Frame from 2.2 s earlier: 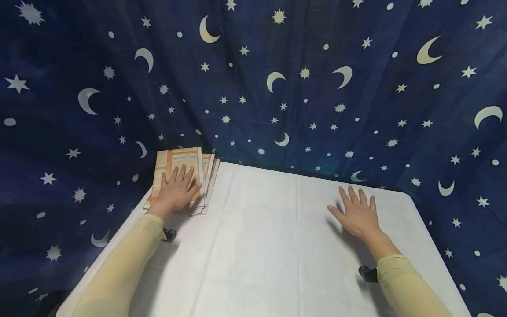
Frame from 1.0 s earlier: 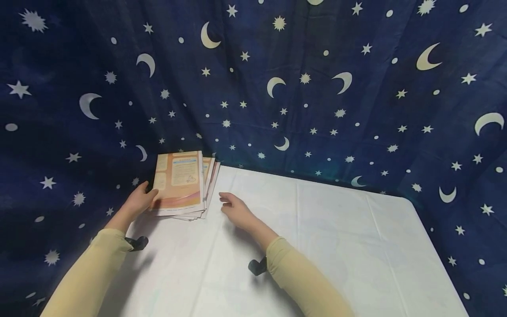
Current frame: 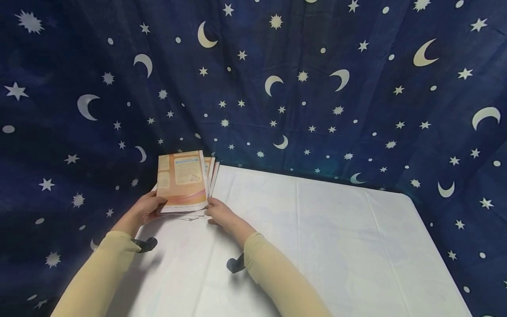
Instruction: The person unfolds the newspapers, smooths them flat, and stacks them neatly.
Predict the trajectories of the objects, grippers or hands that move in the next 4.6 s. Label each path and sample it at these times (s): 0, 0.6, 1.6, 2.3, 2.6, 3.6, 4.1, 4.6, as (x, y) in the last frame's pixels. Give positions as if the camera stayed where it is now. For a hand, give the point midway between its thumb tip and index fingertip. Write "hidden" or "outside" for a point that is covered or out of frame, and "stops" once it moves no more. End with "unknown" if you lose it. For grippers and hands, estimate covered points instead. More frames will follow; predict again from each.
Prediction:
newspaper with orange back page: (181, 181) (197, 177) (267, 195) (311, 217) (316, 220) stops
left hand: (165, 197) (178, 192) (247, 210) (289, 230) (293, 230) (294, 227) (298, 236) (296, 240)
right hand: (206, 206) (225, 195) (292, 209) (338, 234) (343, 237) (348, 239) (355, 235) (352, 236)

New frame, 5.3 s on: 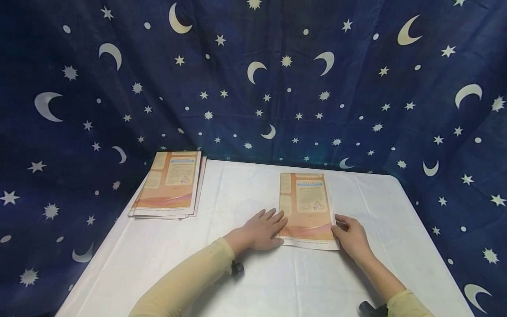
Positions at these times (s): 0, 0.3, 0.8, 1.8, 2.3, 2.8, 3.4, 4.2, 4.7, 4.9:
newspaper with orange back page: (306, 210) (305, 209) (303, 206) (292, 203) (287, 204) (278, 207) (280, 209) (284, 212) (285, 222) (284, 224)
right hand: (337, 223) (333, 219) (325, 210) (281, 199) (254, 216) (311, 203) (349, 207) (338, 216) (342, 225) (343, 228)

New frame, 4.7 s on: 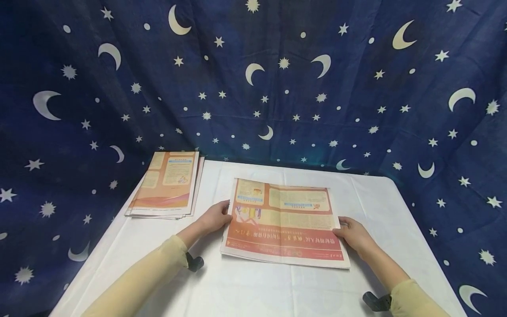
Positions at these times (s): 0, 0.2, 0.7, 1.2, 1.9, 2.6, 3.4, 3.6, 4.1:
newspaper with orange back page: (282, 222) (281, 224) (281, 224) (282, 225) (281, 227) (286, 223) (284, 220) (283, 217) (282, 206)
left hand: (232, 210) (231, 211) (230, 208) (232, 208) (235, 224) (236, 218) (235, 201) (236, 192) (237, 171)
right hand: (338, 225) (339, 229) (338, 229) (341, 227) (341, 229) (333, 223) (336, 204) (337, 193) (333, 179)

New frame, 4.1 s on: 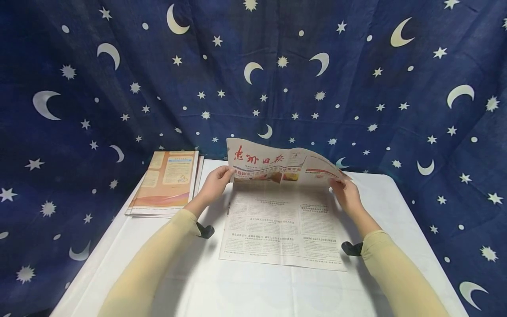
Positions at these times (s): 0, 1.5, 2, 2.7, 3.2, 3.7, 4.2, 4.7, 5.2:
newspaper with orange back page: (281, 204) (289, 205) (297, 214) (304, 229) (307, 232) stops
left hand: (236, 170) (238, 184) (247, 190) (252, 194) (257, 195) (269, 210) stops
right hand: (333, 177) (338, 187) (348, 197) (356, 210) (360, 211) (360, 210) (361, 211) (363, 218) (363, 219)

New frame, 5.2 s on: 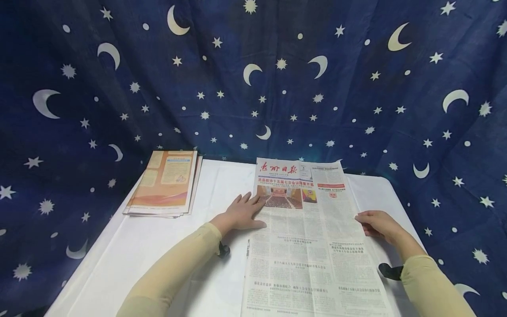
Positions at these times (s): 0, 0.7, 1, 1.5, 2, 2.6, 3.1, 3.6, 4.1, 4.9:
newspaper with orange back page: (307, 232) (307, 233) (307, 233) (304, 233) (298, 235) (301, 237) (302, 238) (316, 238) (317, 236) (295, 230)
right hand: (360, 221) (361, 230) (357, 228) (346, 222) (328, 213) (324, 213) (329, 214) (355, 217) (361, 219) (363, 225)

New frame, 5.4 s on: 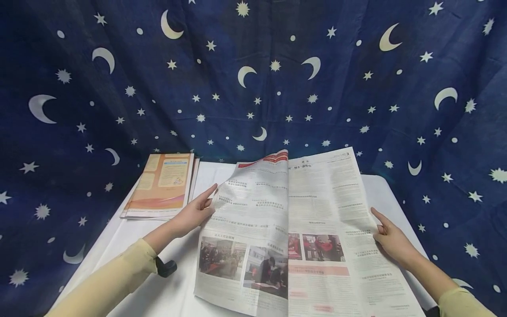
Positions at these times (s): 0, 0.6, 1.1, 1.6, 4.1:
left hand: (216, 197) (195, 205) (194, 210) (193, 212) (196, 215)
right hand: (378, 222) (410, 227) (403, 243) (408, 250) unknown

